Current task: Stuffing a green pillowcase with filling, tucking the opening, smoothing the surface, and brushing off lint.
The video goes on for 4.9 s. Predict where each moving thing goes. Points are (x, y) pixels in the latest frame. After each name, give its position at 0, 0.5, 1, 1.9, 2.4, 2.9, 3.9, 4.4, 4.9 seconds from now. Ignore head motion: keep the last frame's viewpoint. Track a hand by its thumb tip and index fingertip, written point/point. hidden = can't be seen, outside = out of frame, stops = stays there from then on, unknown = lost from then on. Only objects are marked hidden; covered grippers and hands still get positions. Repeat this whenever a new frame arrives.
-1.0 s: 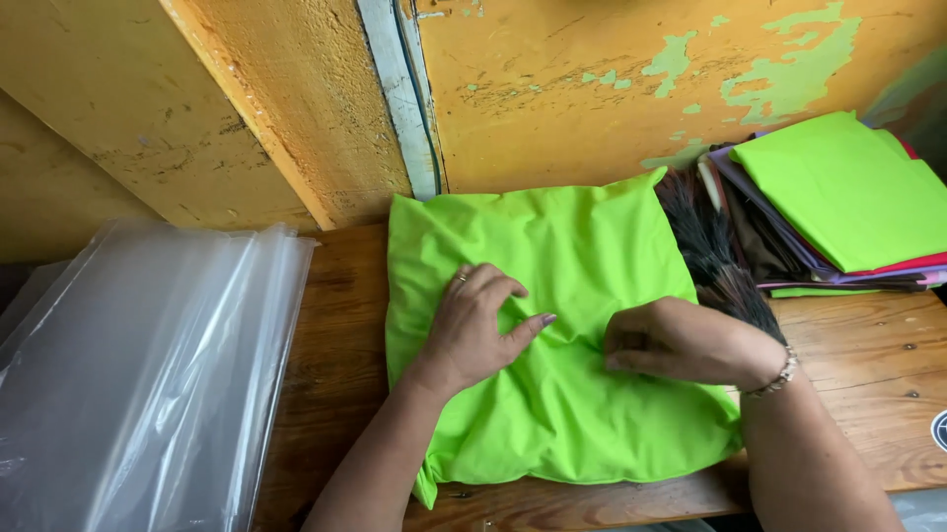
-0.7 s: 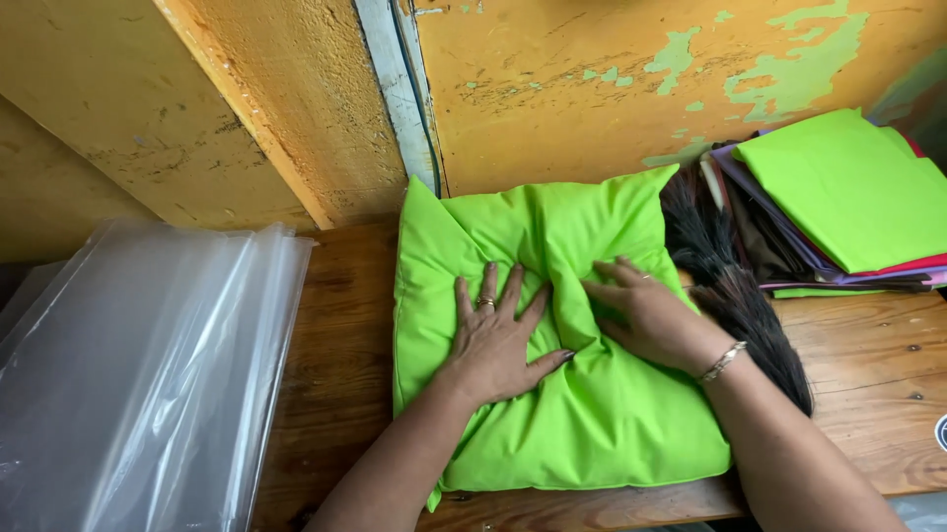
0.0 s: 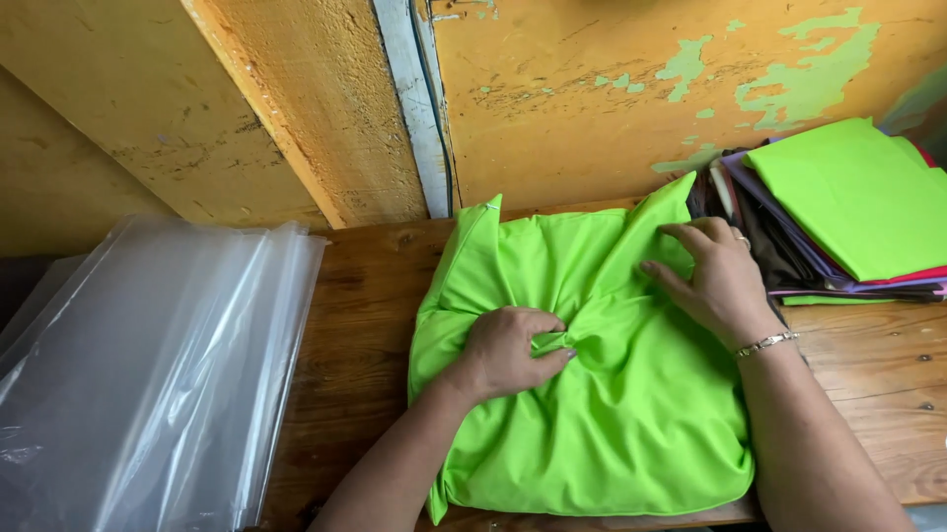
stuffed green pillow: (584, 362) (571, 362) (577, 356) (578, 354) (619, 215) (571, 339) (551, 343) (572, 385) (567, 387)
black feather duster: (707, 204) (707, 204) (707, 204) (707, 204) (707, 204) (707, 204) (725, 284) (749, 253) (628, 287)
left hand: (565, 355)/(564, 334) (547, 325)/(520, 307) (503, 287)/(494, 266) (493, 352)/(436, 269) (493, 273)/(455, 237) (436, 277)/(432, 292) (579, 388)/(564, 293) (574, 496)/(588, 386) (536, 306)/(506, 269)
right hand: (649, 267)/(663, 229) (593, 281)/(598, 242) (647, 267)/(649, 246) (638, 289)/(672, 282) (740, 238)/(752, 204) (713, 333)/(689, 332) (721, 320)/(751, 306) (752, 270)/(766, 268) (650, 297)/(621, 274)

